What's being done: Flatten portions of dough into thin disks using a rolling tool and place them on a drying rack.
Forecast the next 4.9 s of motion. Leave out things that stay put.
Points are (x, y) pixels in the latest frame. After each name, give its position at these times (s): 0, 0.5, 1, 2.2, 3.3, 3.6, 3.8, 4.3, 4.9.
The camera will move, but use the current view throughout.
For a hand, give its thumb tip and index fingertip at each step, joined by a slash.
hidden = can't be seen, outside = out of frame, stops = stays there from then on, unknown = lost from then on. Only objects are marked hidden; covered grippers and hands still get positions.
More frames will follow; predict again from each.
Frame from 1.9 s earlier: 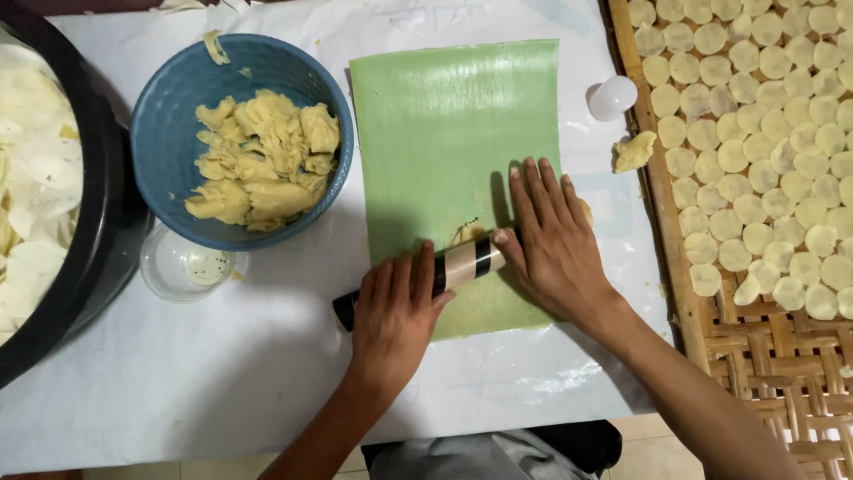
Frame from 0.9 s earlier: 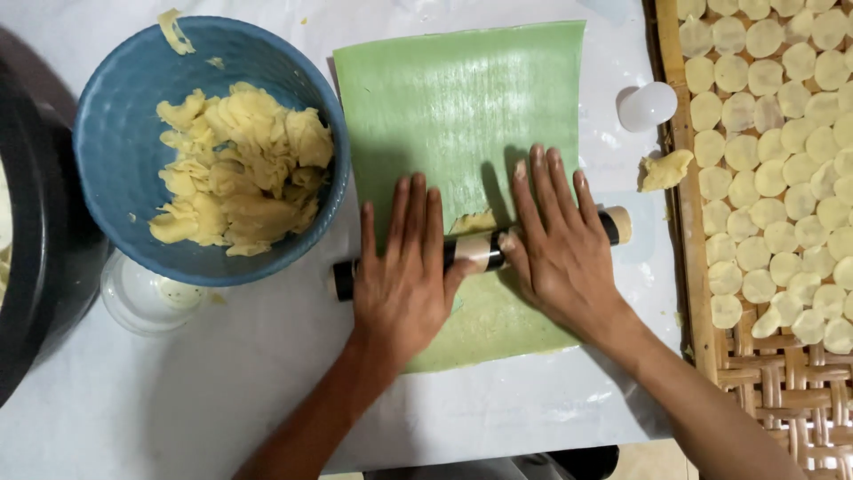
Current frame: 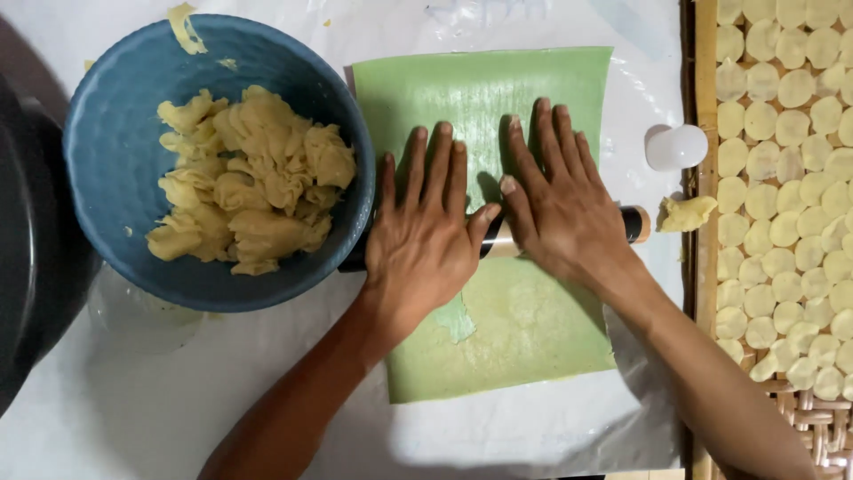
black-striped rolling pin: (493, 239) (502, 210) (491, 328) (494, 235) (410, 266) (412, 253) (395, 257) (425, 267) (477, 318)
green plastic sheet: (489, 220) (502, 234) (496, 301) (482, 263) (532, 214) stops
small ragged dough piece: (686, 213) (686, 213) (686, 213) (686, 213) (686, 213) (694, 203) (571, 280) (484, 318) (488, 321)
left hand: (497, 206)/(461, 139) (515, 231)/(488, 168) (473, 340)/(493, 316) (502, 263)/(476, 211) (422, 342)/(347, 258) (437, 326)/(401, 283) (418, 327)/(389, 293) (432, 345)/(379, 292) (463, 366)/(434, 317)
right hand: (505, 182)/(512, 116) (509, 109)/(526, 29) (507, 190)/(529, 113) (534, 108)/(547, 106) (689, 228)/(745, 196) (682, 201)/(718, 197) (578, 293)/(582, 259) (478, 336)/(493, 311) (565, 350)/(543, 337)

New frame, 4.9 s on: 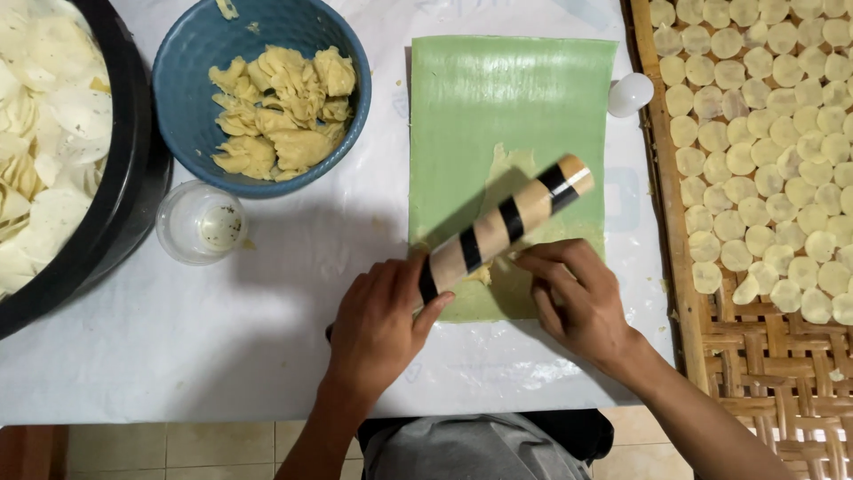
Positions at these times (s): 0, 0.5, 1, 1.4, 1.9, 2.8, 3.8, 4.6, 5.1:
black-striped rolling pin: (460, 255) (473, 276) (466, 270) (471, 288) (458, 246) (476, 300) (455, 242) (459, 259) (470, 274)
small white plastic cup cutter: (630, 93) (630, 93) (630, 93) (630, 93) (630, 93) (630, 93) (630, 93) (766, 153) (742, 147)
left hand: (451, 297)/(424, 255) (469, 310)/(456, 253) (465, 304)/(435, 255) (460, 314)/(442, 269) (458, 265)/(420, 214) (452, 311)/(451, 290) (441, 233)/(409, 183) (436, 248)/(415, 206) (435, 296)/(437, 270)
right hand: (537, 277)/(516, 264) (495, 268)/(485, 224) (485, 261)/(484, 205) (505, 289)/(498, 243) (488, 238)/(487, 185) (459, 70)/(473, 40) (457, 214)/(456, 156) (746, 161)/(781, 121) (525, 307)/(517, 249)

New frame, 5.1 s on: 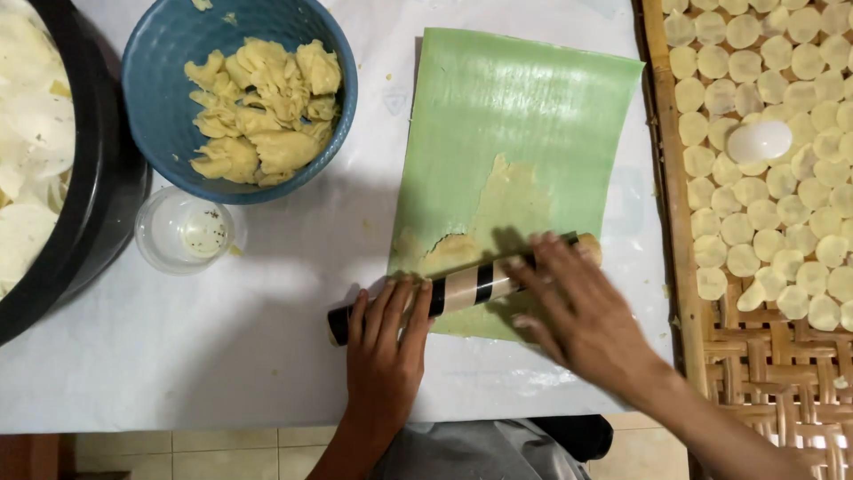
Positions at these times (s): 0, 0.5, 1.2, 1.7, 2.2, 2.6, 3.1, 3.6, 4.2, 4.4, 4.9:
black-striped rolling pin: (464, 288) (456, 242) (467, 273) (465, 268) (476, 296) (481, 275) (476, 240) (476, 231) (474, 185) (479, 170) (501, 226)
green plastic sheet: (507, 187) (507, 187) (507, 187) (507, 187) (515, 220) (511, 219) (511, 219) (511, 219) (511, 219) (511, 219) (542, 262)
left hand: (426, 311)/(428, 285) (425, 229)/(397, 182) (446, 282)/(411, 229) (425, 297)/(418, 264) (435, 313)/(435, 294) (450, 302)/(421, 253) (438, 212)/(397, 157) (446, 286)/(429, 243) (447, 185)/(407, 137) (436, 137)/(401, 85) (464, 258)/(448, 202)
right hand: (521, 322)/(514, 263) (468, 216)/(461, 163) (483, 262)/(484, 203) (478, 210)/(471, 157) (439, 132)/(451, 55) (490, 297)/(489, 244) (465, 194)/(464, 140) (477, 175)/(478, 127) (455, 147)/(452, 97) (453, 96)/(462, 40) (471, 117)/(470, 77)

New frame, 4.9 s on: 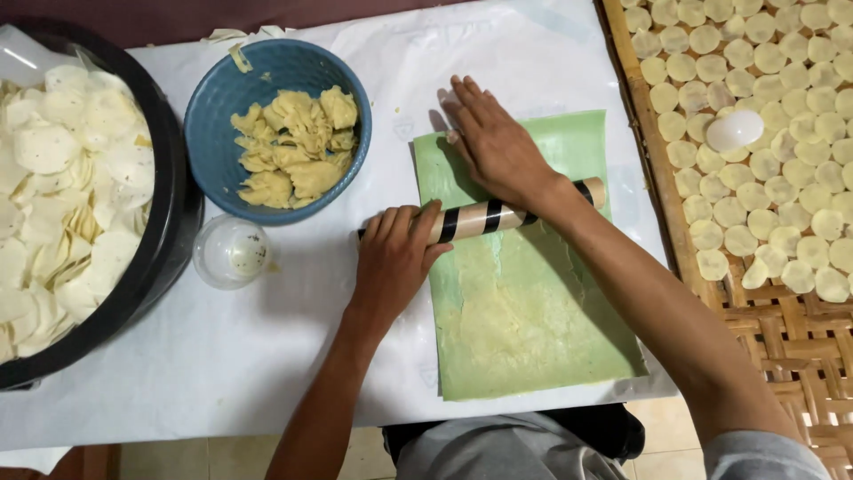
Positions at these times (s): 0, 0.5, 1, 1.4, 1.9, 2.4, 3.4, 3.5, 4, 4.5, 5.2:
black-striped rolling pin: (481, 217) (468, 246) (444, 173) (478, 244) (487, 270) (486, 267) (496, 287) (488, 267) (484, 247) (490, 259) (473, 151)
green plastic sheet: (526, 253) (494, 236) (503, 246) (493, 231) (493, 231) (493, 231) (493, 231) (493, 231) (493, 231) (493, 231) (485, 189)
left hand: (455, 246)/(437, 203) (451, 274)/(432, 246) (428, 196)/(403, 166) (443, 286)/(425, 244) (461, 272)/(428, 237) (462, 282)/(431, 243) (467, 314)/(443, 274) (466, 280)/(429, 242) (473, 261)/(434, 215) (482, 309)/(447, 258) (446, 172)/(431, 134)
right hand: (448, 137)/(445, 110) (481, 249)/(472, 221) (446, 132)/(455, 111) (489, 208)/(486, 182) (482, 258)/(475, 212) (481, 262)/(479, 211) (495, 331)/(502, 280) (483, 300)/(488, 245) (474, 262)/(481, 212) (488, 295)/(492, 249) (461, 100)/(477, 62)

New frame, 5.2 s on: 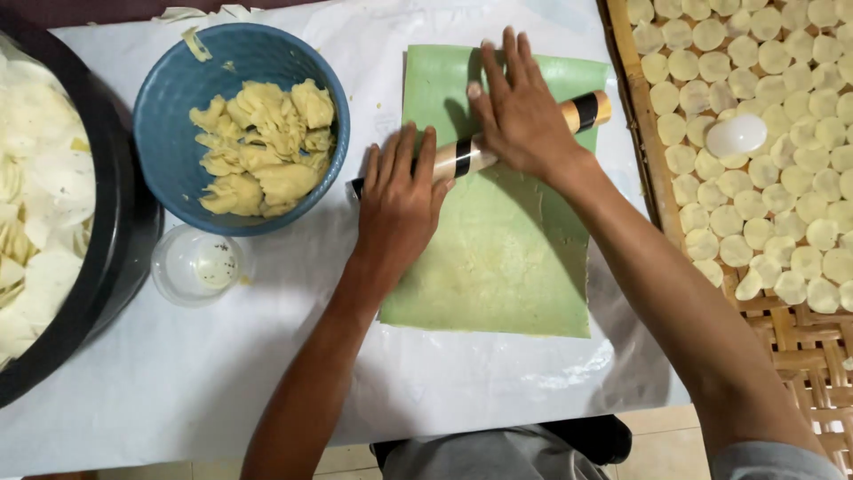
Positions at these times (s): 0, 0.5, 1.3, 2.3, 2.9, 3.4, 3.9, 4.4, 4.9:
black-striped rolling pin: (481, 151) (492, 296) (497, 213) (497, 176) (490, 188) (493, 193) (496, 196) (495, 198) (488, 195)
green plastic sheet: (493, 193) (519, 275) (511, 203) stops
rounded yellow dough lump: hidden hidden hidden hidden (314, 97) (280, 168) (287, 169) (293, 170) (458, 155)
left hand: (449, 176)/(432, 132) (452, 305)/(458, 292) (477, 159)/(436, 99) (455, 207)/(432, 184) (453, 210)/(435, 181) (455, 209)/(437, 204) (466, 220)/(447, 218) (464, 216)/(443, 221) (458, 206)/(413, 164)
right hand: (469, 89)/(487, 39) (473, 172)/(462, 132) (490, 168)/(497, 115) (342, 96)/(335, 84) (321, 79)/(321, 79) (301, 184)/(282, 163) (282, 188)/(276, 177) (303, 161)/(309, 151) (470, 161)/(470, 137)

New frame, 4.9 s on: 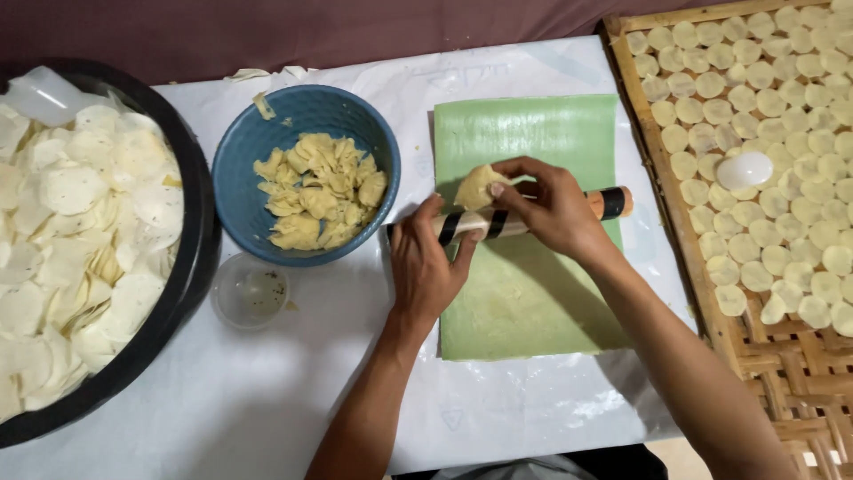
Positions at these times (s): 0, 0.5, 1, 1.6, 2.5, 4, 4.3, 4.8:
black-striped rolling pin: (510, 221) (518, 230) (516, 244) (519, 243) (501, 339) (503, 337) (488, 300) (499, 297)
green plastic sheet: (530, 224) (530, 224) (530, 224) (530, 224) (530, 224) (526, 260) (515, 283) (515, 283)
rounded yellow dough lump: (478, 188) (457, 219) (506, 179) (462, 181) (615, 176) stops
tiny pinch of dough: hidden hidden hidden (522, 232) (535, 226) (487, 261) stops
left hand: (482, 233)/(439, 197) (478, 226)/(451, 188) (463, 208)/(445, 190) (492, 196)/(452, 177) (455, 363)/(449, 334) (448, 367)/(453, 327) (451, 317)/(454, 288) (471, 317)/(453, 284)
right hand: (491, 192)/(489, 171) (472, 208)/(464, 207) (538, 173)/(522, 169) (506, 227)/(504, 217) (545, 236)/(527, 215) (485, 165)/(469, 133) (498, 233)/(487, 188) (503, 301)/(504, 243)

